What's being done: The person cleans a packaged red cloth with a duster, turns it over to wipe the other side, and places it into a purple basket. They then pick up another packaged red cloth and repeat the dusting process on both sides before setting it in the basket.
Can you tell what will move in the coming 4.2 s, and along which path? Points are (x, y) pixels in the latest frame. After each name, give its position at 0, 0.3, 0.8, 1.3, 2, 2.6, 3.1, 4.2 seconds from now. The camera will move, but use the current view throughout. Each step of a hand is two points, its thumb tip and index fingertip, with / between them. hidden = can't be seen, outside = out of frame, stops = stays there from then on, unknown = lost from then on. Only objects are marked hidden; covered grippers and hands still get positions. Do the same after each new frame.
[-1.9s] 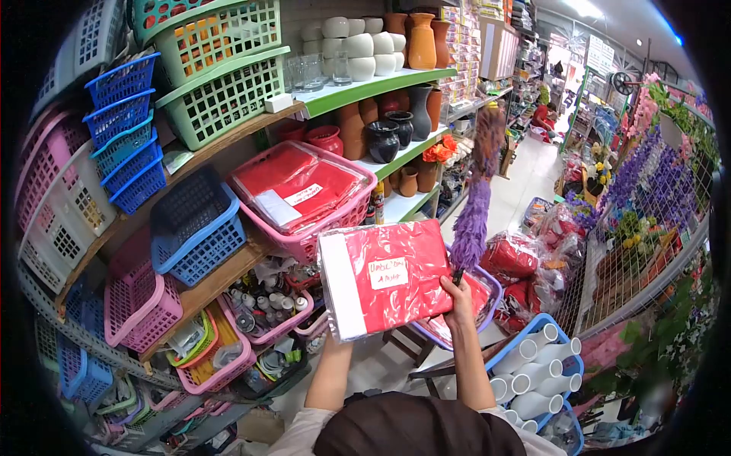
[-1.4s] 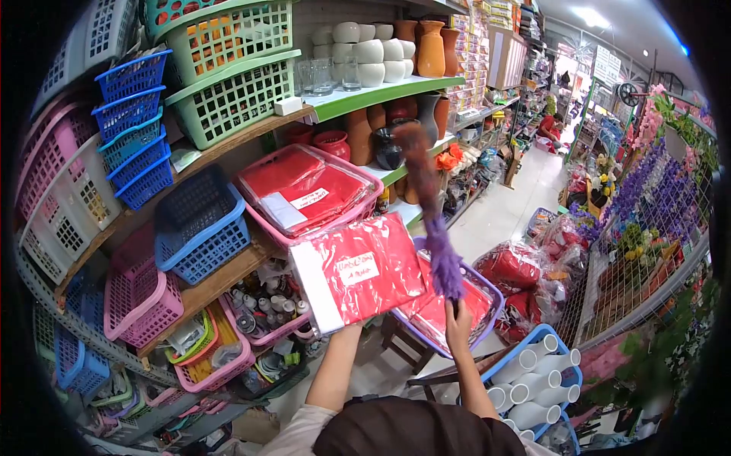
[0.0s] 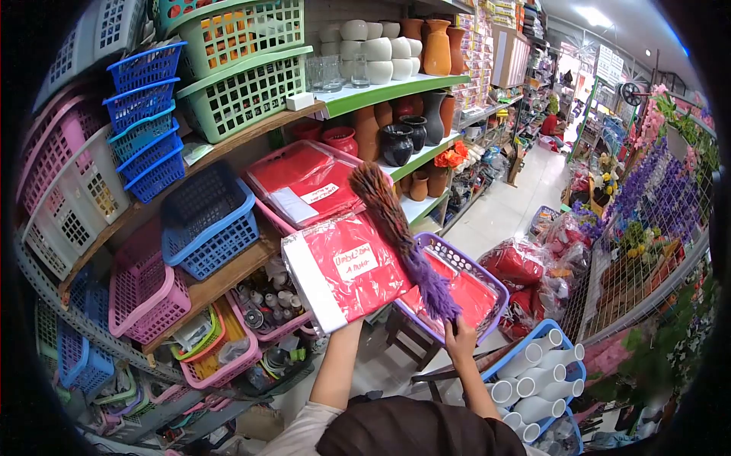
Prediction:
brown and purple feather duster: (409, 251) (364, 290) (384, 264) (382, 266) (437, 286) hidden hidden (449, 274)
packaged red and white cloth: hidden hidden hidden hidden hidden (419, 293) (432, 276) (377, 291)
right hand: (445, 324)/(452, 325) (434, 333)/(443, 331) (438, 328)/(444, 325) (432, 327)/(439, 328) (447, 319)/(455, 324) (467, 299)/(449, 289) (440, 312)/(440, 293) (465, 319)/(471, 312)

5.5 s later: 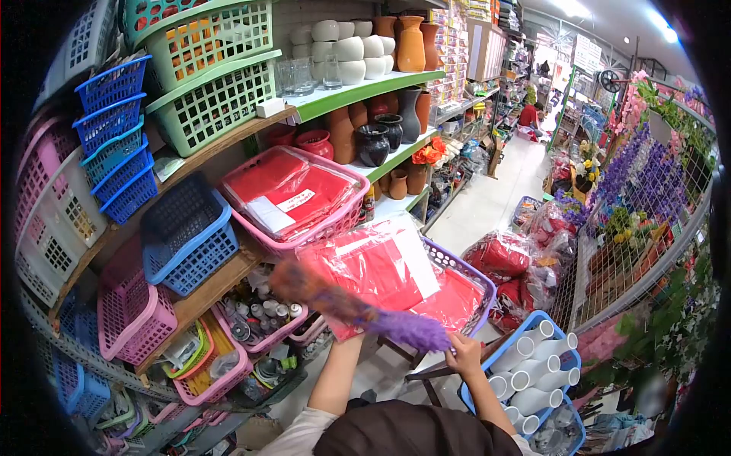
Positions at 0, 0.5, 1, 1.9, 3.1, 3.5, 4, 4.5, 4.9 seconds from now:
brown and purple feather duster: (368, 317) (394, 279) (421, 258) (436, 270) hidden (427, 266) stops
packaged red and white cloth: (369, 271) (363, 277) (359, 282) hidden (367, 252) (311, 245) (295, 201) (290, 193) (278, 181)
right hand: (449, 341)/(449, 334) (449, 338)/(450, 329) (453, 333)/(455, 328) (444, 314)/(445, 319) (420, 263)/(418, 255) (359, 257)/(361, 233) (334, 183)/(335, 171) (335, 198)/(332, 194) (316, 187)/(314, 183)

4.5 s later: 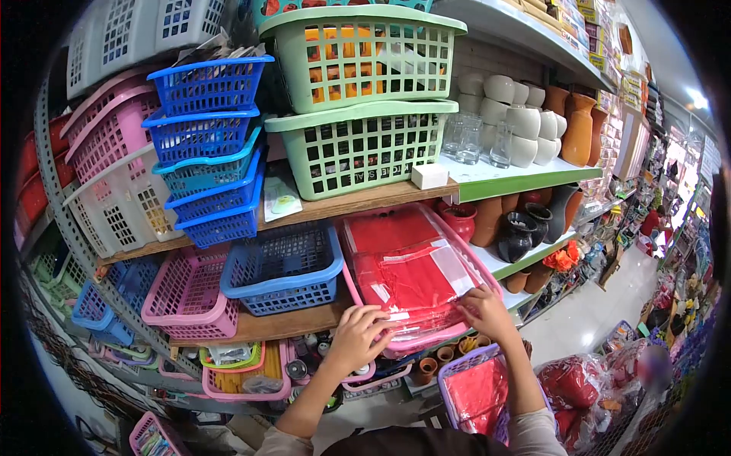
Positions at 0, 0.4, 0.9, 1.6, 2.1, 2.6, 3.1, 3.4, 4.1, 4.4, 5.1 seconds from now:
brown and purple feather duster: (512, 398) (512, 398) (512, 398) (512, 398) (512, 398) (508, 397) (521, 417) (530, 428) (532, 430) (541, 430) (580, 407)
packaged red and white cloth: (416, 277) (407, 254) (394, 237) stops
packaged red cloth with handwritten label: (518, 431) (518, 431) (518, 431) (518, 431) (518, 431) (518, 431) (518, 431) (518, 431) (509, 434) (508, 431) (479, 423)
left hand: (392, 334)/(390, 322) (388, 307)/(386, 292) (384, 292)/(373, 267) (417, 347)/(418, 338) (447, 389)/(453, 378) (464, 440)/(473, 430) (480, 432)/(481, 416) (478, 434)/(487, 418) (488, 437)/(487, 436) (484, 419)/(488, 412) (439, 396)/(461, 390)
right hand: (464, 309)/(462, 303) (447, 283)/(446, 275) (433, 272)/(428, 254) (421, 344)/(423, 325) (457, 401)/(475, 384) (490, 449)/(505, 444) outside outside outside outside (509, 443)/(511, 445)

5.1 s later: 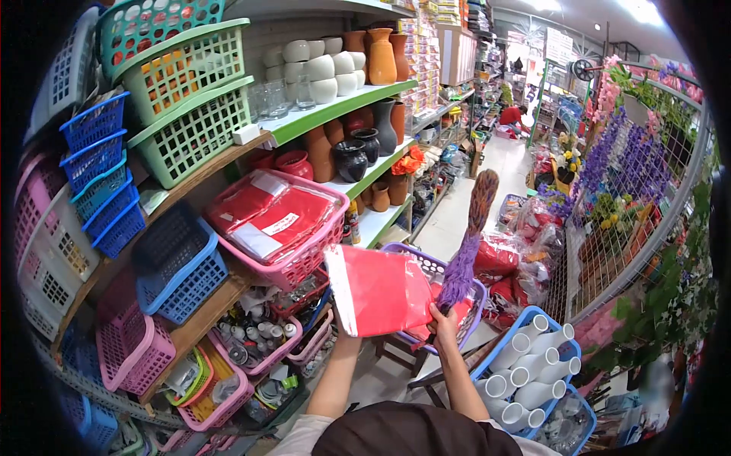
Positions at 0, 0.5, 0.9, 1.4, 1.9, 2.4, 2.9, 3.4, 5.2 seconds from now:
brown and purple feather duster: (469, 244) (421, 243) (365, 302) (418, 262) (394, 276) (362, 314) (349, 328) (429, 271) (425, 281)
packaged red cloth with handwritten label: (383, 292) hidden hidden hidden hidden hidden hidden hidden (374, 306)
right hand: (432, 304)/(436, 304) (442, 318)/(447, 317) (427, 347)/(434, 339) (438, 338)/(443, 335) (434, 346)/(439, 337) (434, 346)/(437, 344) (425, 352)/(429, 342) (435, 319)/(438, 323) (375, 342)/(361, 316)

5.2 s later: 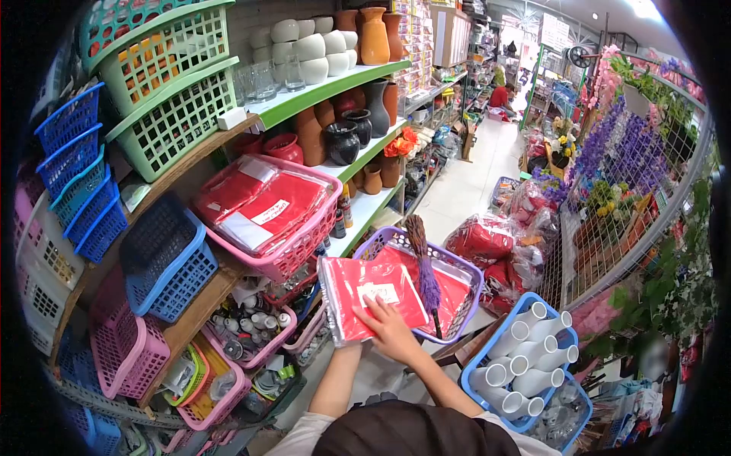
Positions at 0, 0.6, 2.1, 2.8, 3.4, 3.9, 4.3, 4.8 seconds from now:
brown and purple feather duster: (425, 270) (424, 264) (404, 273) (336, 339) (388, 269) (391, 265) (429, 271) (416, 258)
right hand: (374, 335)/(359, 308) (430, 313)/(444, 302) (446, 340)/(450, 337) (427, 354)/(431, 349) (429, 336)/(434, 335) (423, 326)/(425, 323) (437, 313)/(440, 316) (446, 293)/(440, 293)

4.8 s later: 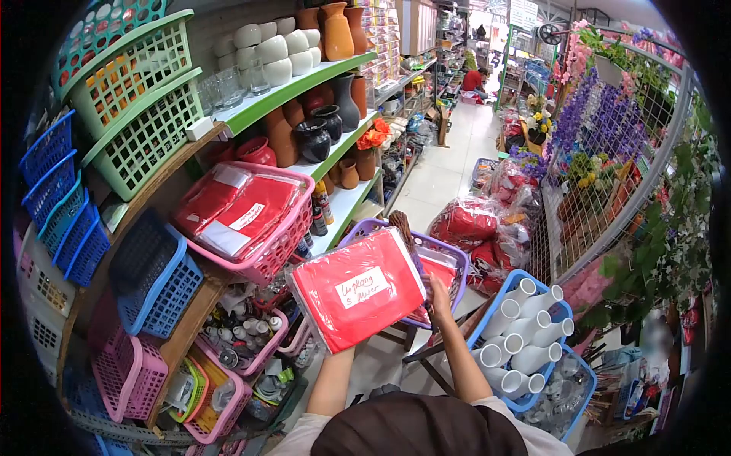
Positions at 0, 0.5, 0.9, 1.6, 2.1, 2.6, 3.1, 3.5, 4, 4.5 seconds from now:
brown and purple feather duster: (408, 239) (408, 239) (408, 239) (408, 239) (408, 239) (408, 239) (412, 259) (421, 252) (457, 249) (469, 255)
packaged red cloth with handwritten label: (359, 288) (369, 281) (289, 242) (246, 216) stops
packaged red cloth: (441, 276) (441, 276) (441, 276) (441, 276) (441, 276) (441, 276) (441, 276) (441, 276) (421, 273) (400, 260)
right hand: (429, 279)/(424, 279) (414, 269)/(408, 264) (343, 207)/(338, 206) (275, 196)/(280, 181) (281, 206)/(282, 197) (326, 305)/(316, 283) (422, 307)/(435, 294) (430, 308)/(435, 302) (445, 305)/(446, 306) (445, 305)/(448, 310)

